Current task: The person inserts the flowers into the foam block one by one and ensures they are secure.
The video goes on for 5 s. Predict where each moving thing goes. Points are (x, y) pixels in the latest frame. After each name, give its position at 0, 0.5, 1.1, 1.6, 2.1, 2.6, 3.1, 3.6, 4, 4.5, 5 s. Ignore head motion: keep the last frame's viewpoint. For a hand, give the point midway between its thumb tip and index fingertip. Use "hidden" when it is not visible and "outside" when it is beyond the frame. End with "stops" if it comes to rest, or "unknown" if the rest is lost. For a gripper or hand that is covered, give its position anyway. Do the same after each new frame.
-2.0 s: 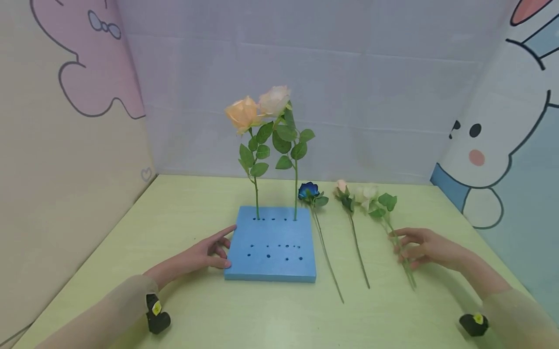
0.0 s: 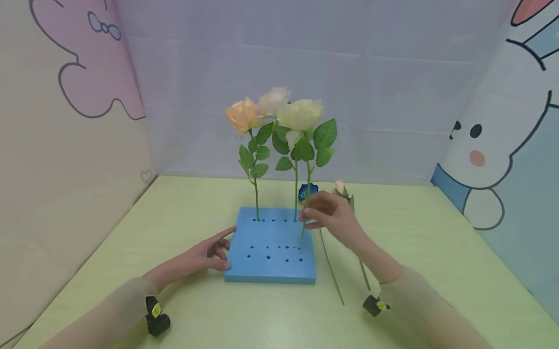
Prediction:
cream white rose: (307, 161) (282, 164) (263, 164) (255, 168) (248, 172) (243, 180) (241, 181) (239, 184) (237, 187) stops
right hand: (303, 209) (279, 208) (264, 207) (254, 212) (249, 213) (247, 220) (245, 221) (245, 220) (245, 223) (247, 226) (247, 228)

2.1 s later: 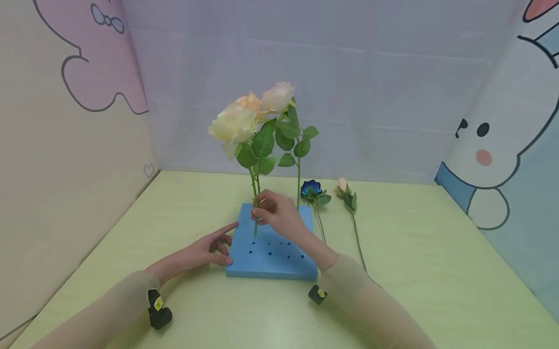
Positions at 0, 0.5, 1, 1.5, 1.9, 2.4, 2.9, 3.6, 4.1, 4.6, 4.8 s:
cream white rose: (251, 169) (245, 177) (243, 178) (242, 180) (239, 184) (241, 185) stops
right hand: (251, 210) (248, 217) (247, 217) (247, 217) (247, 220) (249, 222) stops

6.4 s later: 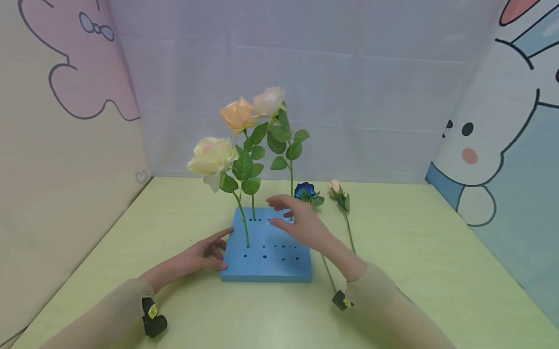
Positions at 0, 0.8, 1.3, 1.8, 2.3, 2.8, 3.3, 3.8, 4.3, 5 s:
small peach-pink rose with dark stem: (347, 217) (347, 217) (347, 217) (347, 217) (347, 217) (350, 216) (341, 217) (334, 218) (337, 212) (341, 188)
right hand: (267, 211) (319, 216) (341, 218) (348, 227) (346, 229) (344, 228) (341, 230) (336, 232) (336, 233) (336, 219)

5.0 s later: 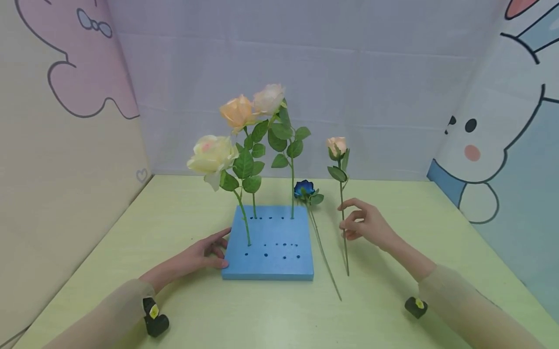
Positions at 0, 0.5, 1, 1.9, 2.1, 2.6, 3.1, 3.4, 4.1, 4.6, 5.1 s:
small peach-pink rose with dark stem: (341, 192) (339, 183) (327, 175) (292, 168) (288, 165) (279, 167) (271, 170) (265, 172) (262, 176) (263, 178) (269, 178)
right hand: (337, 217) (334, 211) (322, 207) (289, 202) (284, 202) (272, 205) (263, 205) (259, 206) (259, 215) (258, 219) (261, 219)

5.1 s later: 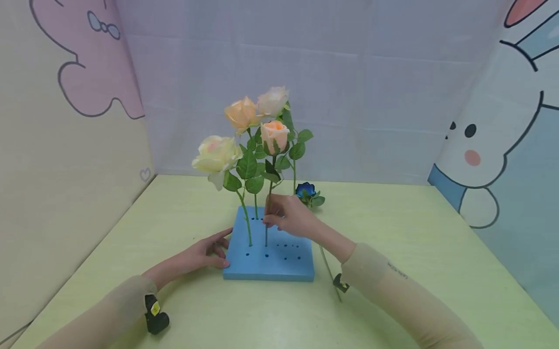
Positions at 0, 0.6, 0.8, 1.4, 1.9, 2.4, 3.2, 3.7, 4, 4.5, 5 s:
right hand: (263, 219) (262, 219) (261, 220) (261, 220) (260, 218) (269, 211) (295, 202) (306, 204) (310, 207) (313, 216) (314, 222)

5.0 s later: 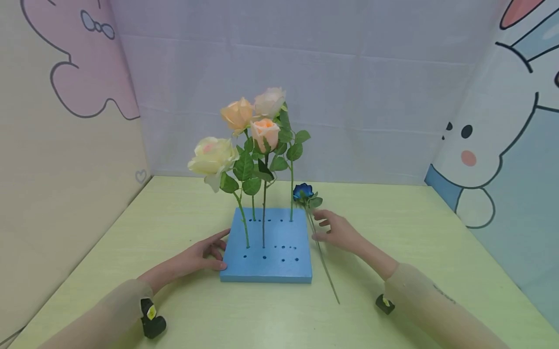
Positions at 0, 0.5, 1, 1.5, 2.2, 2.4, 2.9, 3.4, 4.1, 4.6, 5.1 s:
blue rose: (314, 227) (314, 227) (314, 228) (312, 226) (316, 217) (317, 210) (322, 195) (323, 173) (307, 165) (306, 165) (302, 169)
right hand: (312, 223) (312, 229) (312, 232) (310, 233) (316, 227) (317, 221) (318, 209) (317, 196) (302, 190) (298, 191) (296, 194)

